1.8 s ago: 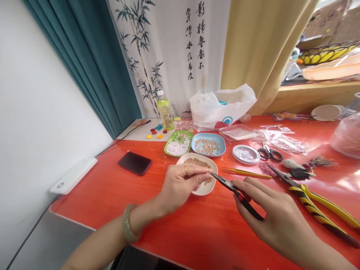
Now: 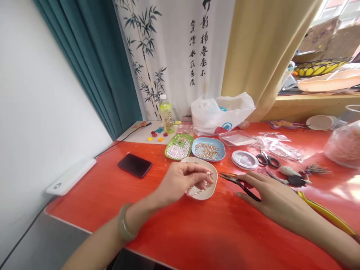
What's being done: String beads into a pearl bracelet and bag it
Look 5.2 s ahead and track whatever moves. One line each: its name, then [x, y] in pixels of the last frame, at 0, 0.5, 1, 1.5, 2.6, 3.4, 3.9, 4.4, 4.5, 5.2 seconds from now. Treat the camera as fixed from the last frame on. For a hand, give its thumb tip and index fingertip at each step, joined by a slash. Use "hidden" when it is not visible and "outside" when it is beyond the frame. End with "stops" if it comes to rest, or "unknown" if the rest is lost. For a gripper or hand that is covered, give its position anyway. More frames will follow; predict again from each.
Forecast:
black-handled needle-nose pliers: [241, 184] [243, 194] [243, 189] stops
pearl bracelet: [197, 189] [201, 193] [207, 206] [200, 195] [224, 207] stops
left hand: [209, 173]/[210, 175] [208, 177]/[212, 171] [209, 181]/[215, 171] [214, 179]/[210, 181] [210, 189]/[209, 183] [203, 182]/[204, 181] [178, 147]/[179, 146] [188, 150]/[189, 149] [189, 150]/[190, 149] [193, 144]/[193, 144]
right hand: [237, 191]/[234, 181] [235, 180]/[224, 179] [215, 189]/[207, 198] [225, 187]/[224, 192] [211, 152]/[209, 154] [214, 147]/[211, 150] [215, 148]/[213, 150] [214, 147]/[210, 149] [215, 147]/[210, 148] [219, 146]/[216, 147]

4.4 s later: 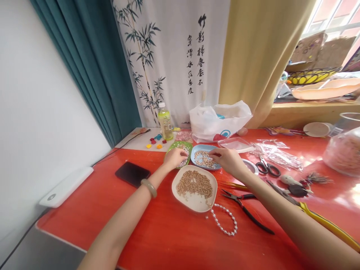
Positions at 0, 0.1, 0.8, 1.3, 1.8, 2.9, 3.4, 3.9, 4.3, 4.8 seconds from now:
single white pearl bead: hidden hidden [189, 150] [208, 170] [214, 183] [214, 184] [213, 183] [215, 185] [214, 186] [214, 183]
left hand: [186, 158]/[188, 157] [187, 158]/[189, 157] [191, 152]/[191, 152] [209, 171]/[206, 169] [216, 185]/[212, 181] [215, 182]/[214, 184] [215, 183]/[214, 184] [216, 184]/[216, 184] [217, 187]/[214, 184] [214, 184]/[217, 184]
right hand: [212, 156]/[209, 157] [213, 156]/[208, 157] [218, 155]/[214, 155] [230, 179]/[232, 178] [227, 187]/[228, 189] [227, 187]/[227, 191] [228, 189]/[228, 193] [228, 190]/[226, 195] [223, 189]/[221, 191] [221, 186]/[216, 187]

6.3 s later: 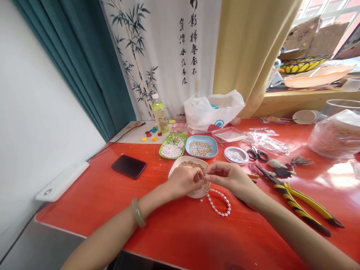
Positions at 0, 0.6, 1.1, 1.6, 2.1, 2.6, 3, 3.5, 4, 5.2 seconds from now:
black-handled needle-nose pliers: [250, 184] [250, 184] hidden hidden hidden hidden hidden hidden hidden [233, 187]
pearl bracelet: [219, 202] [213, 198] [204, 188] [197, 191] [195, 192] [196, 192] [196, 192] [199, 191] [202, 192] [204, 202]
single white pearl bead: hidden hidden hidden hidden hidden [207, 170] [208, 170] [209, 171] [211, 175] [221, 185]
left hand: [203, 182]/[202, 182] [204, 172]/[202, 172] [203, 168]/[200, 164] [206, 170]/[202, 168] [205, 170]/[204, 169] [204, 171]/[205, 168] [206, 169]/[205, 167] [207, 171]/[210, 170] [211, 177]/[212, 176] [221, 186]/[223, 187]
right hand: [205, 177]/[206, 178] [197, 196]/[197, 197] [207, 183]/[209, 183] [207, 177]/[211, 176] [206, 177]/[211, 177] [207, 175]/[210, 175] [208, 172]/[212, 174] [207, 174]/[214, 174] [207, 177]/[213, 169] [230, 203]/[232, 182]

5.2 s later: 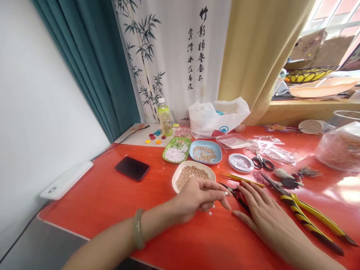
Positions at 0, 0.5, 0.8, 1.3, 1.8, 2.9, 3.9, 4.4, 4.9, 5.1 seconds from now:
black-handled needle-nose pliers: [237, 195] [247, 184] [227, 170] [228, 184] [228, 185] [225, 183] [224, 187] stops
pearl bracelet: [210, 209] [208, 203] [195, 182] [198, 182] [198, 182] [198, 183] [196, 183] [199, 186] [201, 187] [201, 188]
single white pearl bead: [227, 193] [222, 186] [204, 165] [206, 166] [206, 167] hidden hidden hidden hidden hidden
left hand: [227, 194]/[229, 195] [222, 185]/[221, 187] [205, 165]/[204, 166] [205, 168]/[205, 168] [205, 168]/[207, 167] [204, 167]/[205, 170] [204, 164]/[203, 166] [205, 165]/[205, 169] [205, 166]/[205, 172] [205, 167]/[206, 174]
right hand: [234, 212]/[236, 190] [244, 187]/[241, 189] [227, 184]/[220, 173] [222, 189]/[218, 187] [222, 190]/[216, 187] [228, 186]/[222, 175] [227, 185]/[214, 190] stops

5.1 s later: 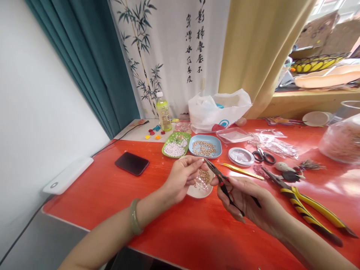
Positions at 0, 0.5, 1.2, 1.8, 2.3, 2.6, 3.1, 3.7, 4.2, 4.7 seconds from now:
black-handled needle-nose pliers: [222, 181] [223, 180] [224, 180] [228, 182] [233, 181] [231, 183] [235, 181] [234, 187] stops
left hand: [204, 161]/[204, 168] [203, 161]/[205, 165] [204, 161]/[205, 165] [204, 162]/[206, 166] [210, 167]/[209, 168] [211, 169]/[214, 161] [207, 166]/[210, 162] [209, 170]/[212, 166] [211, 171]/[212, 170] [209, 172]/[212, 171]
right hand: [227, 178]/[213, 184] [227, 177]/[214, 183] [228, 179]/[217, 185] [222, 184]/[214, 179] [230, 184]/[217, 171] [228, 188]/[216, 176] [230, 187]/[223, 177] [232, 193]/[219, 179] [233, 194]/[221, 185] [232, 195]/[221, 187]

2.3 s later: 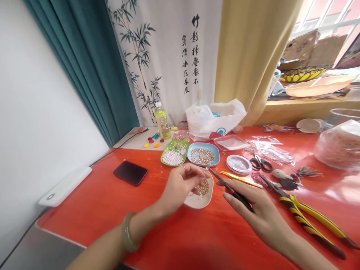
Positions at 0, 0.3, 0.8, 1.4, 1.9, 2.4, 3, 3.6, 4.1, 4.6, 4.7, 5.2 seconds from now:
black-handled needle-nose pliers: [229, 189] [228, 191] [232, 189] [231, 196] stops
left hand: [206, 175]/[205, 176] [207, 177]/[210, 169] [203, 175]/[206, 170] [205, 179]/[208, 175] [207, 180]/[208, 179] [206, 181]/[208, 179] [206, 181]/[207, 179] [207, 182]/[209, 179] [208, 185]/[211, 181] [206, 183]/[210, 183] [206, 183]/[209, 183] [208, 182]/[209, 180]
right hand: [226, 193]/[214, 180] [225, 197]/[213, 184] [228, 196]/[220, 185] [229, 202]/[216, 188] [230, 203]/[218, 194] [229, 203]/[218, 195] [229, 203]/[220, 199] [230, 200]/[224, 200] [231, 203]/[224, 204] [230, 203]/[219, 197] [230, 202]/[218, 198] [234, 199]/[219, 188]

